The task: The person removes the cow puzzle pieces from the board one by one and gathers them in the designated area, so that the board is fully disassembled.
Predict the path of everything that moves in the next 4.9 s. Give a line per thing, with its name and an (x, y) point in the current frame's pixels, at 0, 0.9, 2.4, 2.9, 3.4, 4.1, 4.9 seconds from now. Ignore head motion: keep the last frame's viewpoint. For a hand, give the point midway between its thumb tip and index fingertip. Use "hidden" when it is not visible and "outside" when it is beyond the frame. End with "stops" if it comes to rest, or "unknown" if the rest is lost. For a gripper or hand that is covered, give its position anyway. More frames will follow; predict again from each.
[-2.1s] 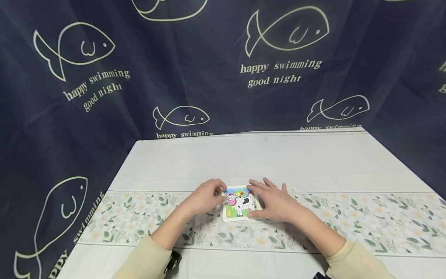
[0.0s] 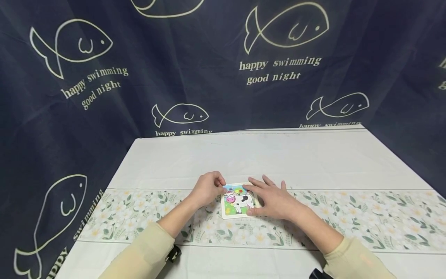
puzzle piece with blue sky and top of cow's head: (228, 189) (224, 187) (185, 194) (185, 194) hidden hidden (184, 195)
left hand: (229, 189) (223, 186) (185, 193) (186, 192) (198, 186) (230, 188) (238, 190)

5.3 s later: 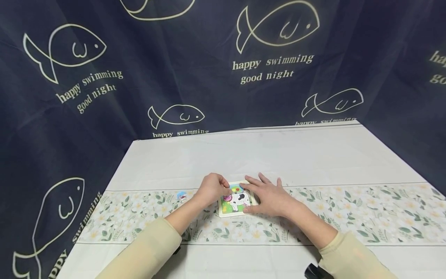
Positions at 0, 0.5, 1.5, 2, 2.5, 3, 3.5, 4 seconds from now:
puzzle piece with sky and red and yellow flowers: (236, 188) (235, 188) (235, 188) (233, 186) (224, 187) (209, 189) (200, 192) (197, 192)
left hand: (234, 191) (234, 192) (236, 188) (233, 184) (223, 184) (209, 186) (200, 189) (197, 191)

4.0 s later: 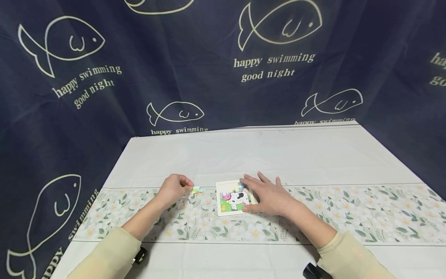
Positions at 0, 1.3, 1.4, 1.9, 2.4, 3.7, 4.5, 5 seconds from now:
left hand: (195, 189) (199, 185) (201, 186) (218, 186) (239, 187) (242, 187) (243, 185) (247, 184)

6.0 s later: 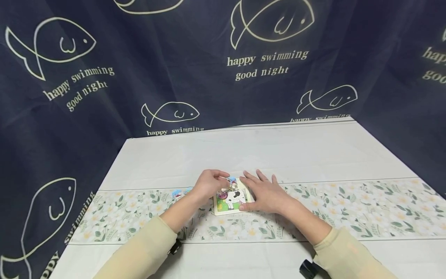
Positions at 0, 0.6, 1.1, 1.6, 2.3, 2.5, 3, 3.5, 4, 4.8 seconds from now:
puzzle piece with blue sky and barn: (233, 182) (216, 184) (207, 187) stops
left hand: (234, 181) (217, 183) (208, 187) (207, 189) (206, 183) (210, 184) (222, 195) stops

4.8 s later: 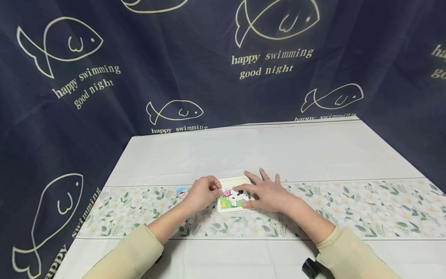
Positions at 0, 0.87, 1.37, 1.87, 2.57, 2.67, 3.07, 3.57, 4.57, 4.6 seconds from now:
puzzle piece with pink cow snout: (226, 193) (217, 188) (206, 191) (193, 195) (183, 201) stops
left hand: (225, 192) (218, 187) (206, 189) (191, 192) (182, 200) (182, 201) (182, 199) (185, 196) (222, 190) (223, 190)

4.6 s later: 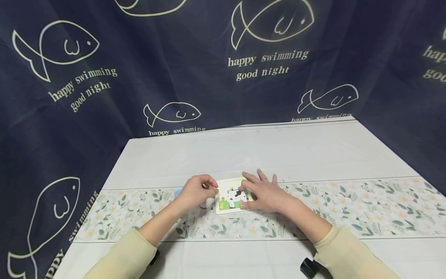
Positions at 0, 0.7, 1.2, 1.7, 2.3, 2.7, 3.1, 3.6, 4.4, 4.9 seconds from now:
puzzle piece with black and white cow body: (233, 194) (233, 194) (233, 193) (233, 192) (233, 192) (232, 190) (227, 190) (214, 193) (197, 202) (193, 204)
left hand: (221, 191) (237, 194) (236, 195) (236, 195) (236, 188) (232, 186) (227, 186) (215, 189) (199, 196) (196, 198)

